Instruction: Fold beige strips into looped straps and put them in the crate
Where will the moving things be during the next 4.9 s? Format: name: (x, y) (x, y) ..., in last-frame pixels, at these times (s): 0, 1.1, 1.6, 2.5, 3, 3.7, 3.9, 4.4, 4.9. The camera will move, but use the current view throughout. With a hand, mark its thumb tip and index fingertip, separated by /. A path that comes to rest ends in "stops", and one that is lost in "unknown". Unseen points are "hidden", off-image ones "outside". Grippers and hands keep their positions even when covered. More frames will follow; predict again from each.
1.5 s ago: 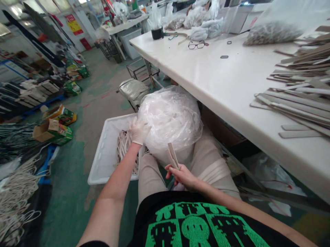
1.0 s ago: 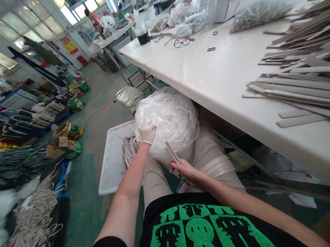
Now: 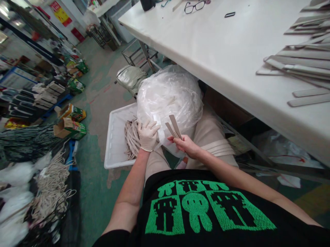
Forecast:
bunch of beige strips: (174, 129) (178, 149) (165, 152) (149, 147) (154, 149) (154, 153) (151, 153) (149, 155) (154, 149)
beige strap: hidden hidden hidden hidden (148, 160) (148, 159) (150, 159) (141, 163) (143, 162)
translucent white sleeve: (160, 132) (160, 140) (56, 185) (115, 165) (138, 157) (136, 161) (141, 160) (130, 164) (124, 165)
left hand: (156, 130)/(161, 127) (157, 152)/(159, 151) (62, 182)/(71, 172) unknown
right hand: (170, 139)/(166, 140) (170, 162)/(174, 164) (159, 167)/(161, 168) (145, 161)/(150, 162) (150, 160)/(157, 166) (154, 158)/(161, 161) (150, 164)/(155, 161) (152, 160)/(159, 164) (152, 160)/(159, 164)

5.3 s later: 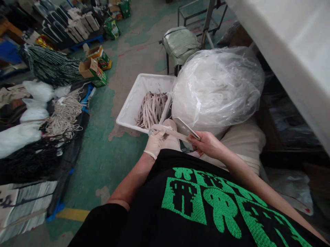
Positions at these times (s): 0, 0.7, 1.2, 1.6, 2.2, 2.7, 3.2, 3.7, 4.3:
bunch of beige strips: (189, 130) (190, 131) (190, 131) (190, 126) (188, 140) (210, 130) (189, 149) (221, 134) (230, 100)
beige strap: (174, 134) (176, 134) (178, 133) (171, 117) (177, 138) (184, 145) (178, 136) (181, 150) (175, 165)
translucent white sleeve: (158, 128) (160, 128) (165, 127) (155, 105) (166, 130) (170, 133) (170, 132) (168, 139) (182, 122)
left hand: (170, 130)/(171, 129) (170, 129)/(171, 129) (171, 129)/(172, 127) (166, 116)/(165, 111) (170, 133)/(174, 132) (167, 130)/(172, 129) (178, 136)/(181, 136) (158, 127)/(167, 128) (180, 135)/(182, 130)
right hand: (183, 137)/(188, 144) (184, 138)/(189, 145) (190, 137)/(196, 145) (188, 132)/(193, 140) (189, 143)/(196, 149) (197, 137)/(192, 134) (189, 146)/(183, 145) (203, 146)/(199, 150) (212, 112)/(204, 114)

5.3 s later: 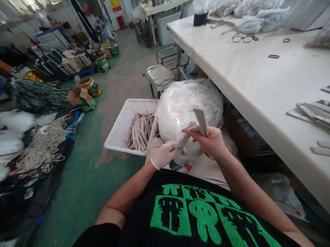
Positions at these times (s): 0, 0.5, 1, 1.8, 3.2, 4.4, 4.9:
bunch of beige strips: (202, 123) (202, 134) (146, 144) (208, 135) (177, 135) (184, 134) (185, 134)
beige strap: (185, 140) (159, 169) (124, 135) hidden hidden hidden hidden
translucent white sleeve: (180, 145) (143, 161) (119, 120) hidden hidden hidden hidden
translucent white sleeve: hidden hidden hidden (179, 136) (174, 159) (176, 157) (181, 158)
left hand: (184, 148)/(185, 152) (145, 152)/(147, 154) (121, 103)/(118, 104) (179, 146)/(178, 142) (179, 150)/(178, 148) (180, 150)/(184, 153) (188, 161)/(187, 160)
right hand: (186, 132)/(182, 132) (192, 139)/(195, 146) (144, 150)/(142, 146) (197, 141)/(191, 145) (175, 146)/(176, 147) (178, 143)/(179, 145) (178, 143)/(179, 144)

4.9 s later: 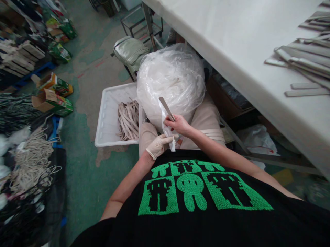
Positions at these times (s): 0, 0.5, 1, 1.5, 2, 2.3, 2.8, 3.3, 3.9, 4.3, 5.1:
bunch of beige strips: (168, 111) (170, 110) (165, 120) (160, 118) (155, 122) (153, 125) (150, 127) (147, 136) (150, 135) (145, 136) (144, 147)
beige strap: hidden hidden hidden (156, 135) (152, 131) (152, 133) (151, 136) (151, 140) (144, 140) (140, 141) (139, 144)
translucent white sleeve: (169, 136) (151, 126) (81, 135) (138, 132) (139, 133) (140, 133) (139, 137) (133, 135) (123, 146) (121, 145) (128, 144)
left hand: (175, 137)/(176, 136) (152, 132)/(154, 133) (89, 133)/(89, 130) (142, 130)/(144, 129) (147, 130)/(148, 131) (148, 131)/(148, 129) (146, 134)/(145, 134) (150, 136)/(150, 137) (134, 142)/(135, 139) (132, 142)/(132, 138) (135, 143)/(136, 139)
right hand: (163, 122)/(165, 123) (164, 119)/(165, 122) (160, 130)/(164, 134) (154, 132)/(155, 129) (154, 133)/(152, 130) (155, 132)/(152, 128) (155, 133)/(154, 134) (151, 138)/(157, 142) (152, 138)/(158, 140) (149, 137)/(154, 139) (148, 145)/(152, 145)

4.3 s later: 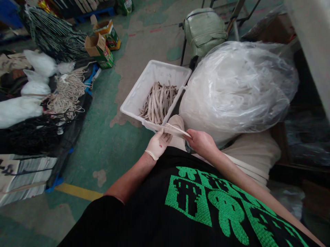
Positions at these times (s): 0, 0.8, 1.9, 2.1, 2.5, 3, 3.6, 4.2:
bunch of beige strips: (180, 131) (172, 140) (172, 135) (173, 136) (171, 137) (175, 133) (181, 138) (179, 137)
beige strap: (173, 133) (168, 135) (164, 135) (167, 136) (165, 131) (170, 135) (176, 139) (172, 137)
translucent white sleeve: (153, 126) (157, 128) (137, 119) (152, 128) (157, 126) (159, 128) (166, 129) (160, 127)
left hand: (163, 129)/(166, 125) (164, 131)/(168, 129) (158, 131)/(163, 128) (160, 132)/(165, 129) (169, 132)/(171, 131) (164, 129)/(169, 127) (170, 131)/(174, 129) (168, 128)/(171, 128)
right hand: (184, 135)/(187, 140) (179, 141)/(181, 144) (173, 139)/(176, 147) (176, 140)/(179, 148) (177, 141)/(179, 143) (179, 138)/(183, 145) (182, 142)/(188, 151) (181, 141)/(184, 149)

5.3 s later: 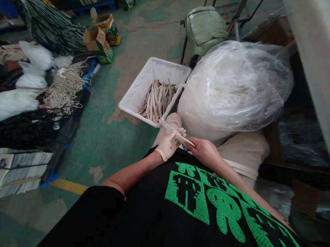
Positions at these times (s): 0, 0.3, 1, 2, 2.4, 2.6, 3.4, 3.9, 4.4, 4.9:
bunch of beige strips: (185, 140) (180, 135) (185, 140) (186, 140) (187, 141) (178, 147) (240, 118) (258, 101) (258, 114) (273, 116)
beige strap: (175, 134) (175, 134) (177, 141) (179, 140) (178, 133) (174, 130) (183, 158) (190, 162) (225, 135) (193, 153)
translucent white sleeve: (166, 125) (164, 126) (164, 128) (167, 126) (170, 127) (168, 126) (169, 118) (200, 130) (214, 142) (170, 137)
left hand: (176, 130)/(180, 130) (174, 127)/(176, 126) (168, 128)/(172, 126) (171, 128)/(177, 123) (175, 131)/(183, 127) (179, 134)/(185, 134) (172, 113)/(174, 108) (197, 137)/(199, 135) (220, 145)/(218, 146) (177, 126)/(178, 127)
right hand: (185, 142)/(189, 149) (180, 138)/(184, 146) (183, 145)/(189, 153) (184, 144)/(186, 153) (191, 139)/(185, 134) (185, 144)/(179, 140) (225, 130)/(208, 134) (239, 114)/(219, 118) (234, 127)/(220, 129) (256, 117)/(245, 125)

